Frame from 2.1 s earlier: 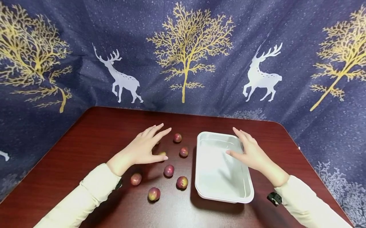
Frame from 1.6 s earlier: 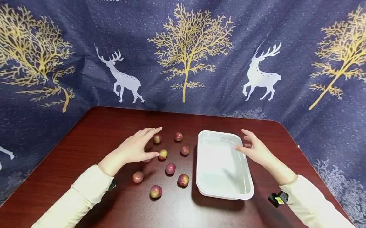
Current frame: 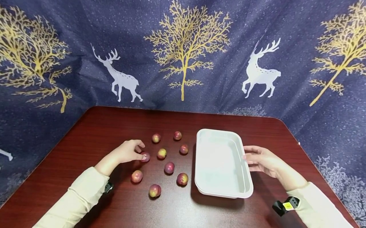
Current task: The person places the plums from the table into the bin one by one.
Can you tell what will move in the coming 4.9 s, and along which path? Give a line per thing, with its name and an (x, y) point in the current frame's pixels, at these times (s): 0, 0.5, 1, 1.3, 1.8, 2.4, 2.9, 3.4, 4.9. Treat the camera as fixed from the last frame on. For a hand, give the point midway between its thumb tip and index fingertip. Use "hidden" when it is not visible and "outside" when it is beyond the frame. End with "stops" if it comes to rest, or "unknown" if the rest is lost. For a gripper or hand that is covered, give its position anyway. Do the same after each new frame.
red-purple plum: (145, 156) (146, 157) (145, 156) (146, 156) (145, 156) (146, 153) (150, 150) (157, 147) (196, 142)
left hand: (144, 154) (144, 155) (145, 154) (145, 155) (144, 154) (145, 151) (148, 149) (155, 145) (195, 140)

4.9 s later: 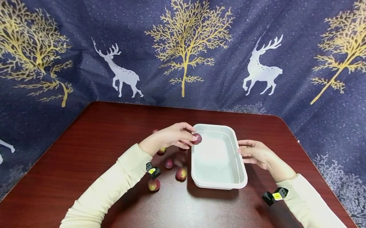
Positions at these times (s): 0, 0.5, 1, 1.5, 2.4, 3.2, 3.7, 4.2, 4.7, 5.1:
red-purple plum: (196, 138) (210, 146) (223, 158) (224, 168) (226, 179) stops
left hand: (195, 136) (209, 144) (222, 157) (225, 167) (225, 168) (223, 161) (219, 151) (208, 151) (190, 153) (178, 159)

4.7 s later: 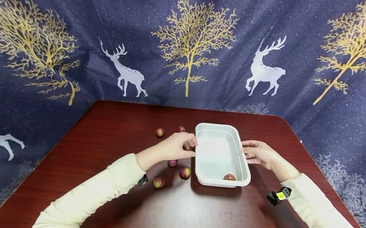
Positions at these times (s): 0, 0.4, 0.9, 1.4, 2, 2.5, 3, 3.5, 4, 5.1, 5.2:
red and yellow plum: (158, 182) (158, 182) (158, 182) (161, 181) (161, 181) (161, 181) (165, 179) (167, 176) (170, 175) (180, 161) (182, 160)
left hand: (195, 151) (183, 157) (168, 172) (162, 183) (162, 186) (162, 183) (165, 183) (169, 177) (171, 175) (182, 159) (184, 157)

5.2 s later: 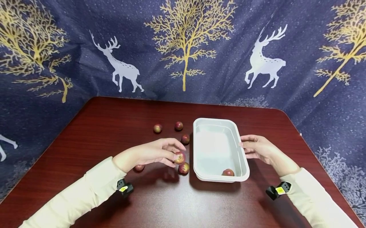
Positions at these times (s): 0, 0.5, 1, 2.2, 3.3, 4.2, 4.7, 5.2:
red and yellow plum: (179, 158) (190, 149) (201, 145) (219, 142) (223, 154) (221, 153) (225, 158) (225, 158)
left hand: (181, 155) (191, 146) (199, 143) (222, 143) (225, 157) (224, 156) (224, 153) (227, 147)

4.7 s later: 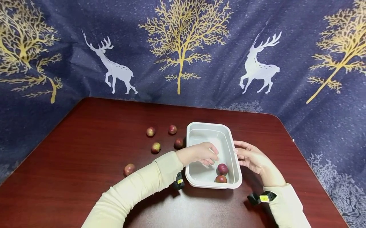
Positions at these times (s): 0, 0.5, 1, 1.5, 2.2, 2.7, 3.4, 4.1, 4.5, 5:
left hand: (218, 158) (220, 151) (218, 141) (207, 135) (181, 120) (165, 114) (154, 115) (149, 120) (149, 123) (152, 128)

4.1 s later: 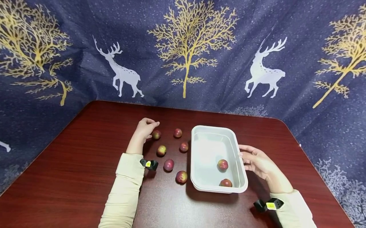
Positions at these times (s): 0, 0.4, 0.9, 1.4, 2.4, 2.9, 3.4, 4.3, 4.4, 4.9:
red and yellow plum: (156, 134) (156, 134) (158, 135) (160, 137) (161, 132) (162, 131) (166, 127) (174, 126) (176, 127) (187, 132)
left hand: (155, 123) (155, 126) (158, 130) (160, 132) (162, 127) (161, 126) (165, 122) (173, 122) (175, 122) (186, 127)

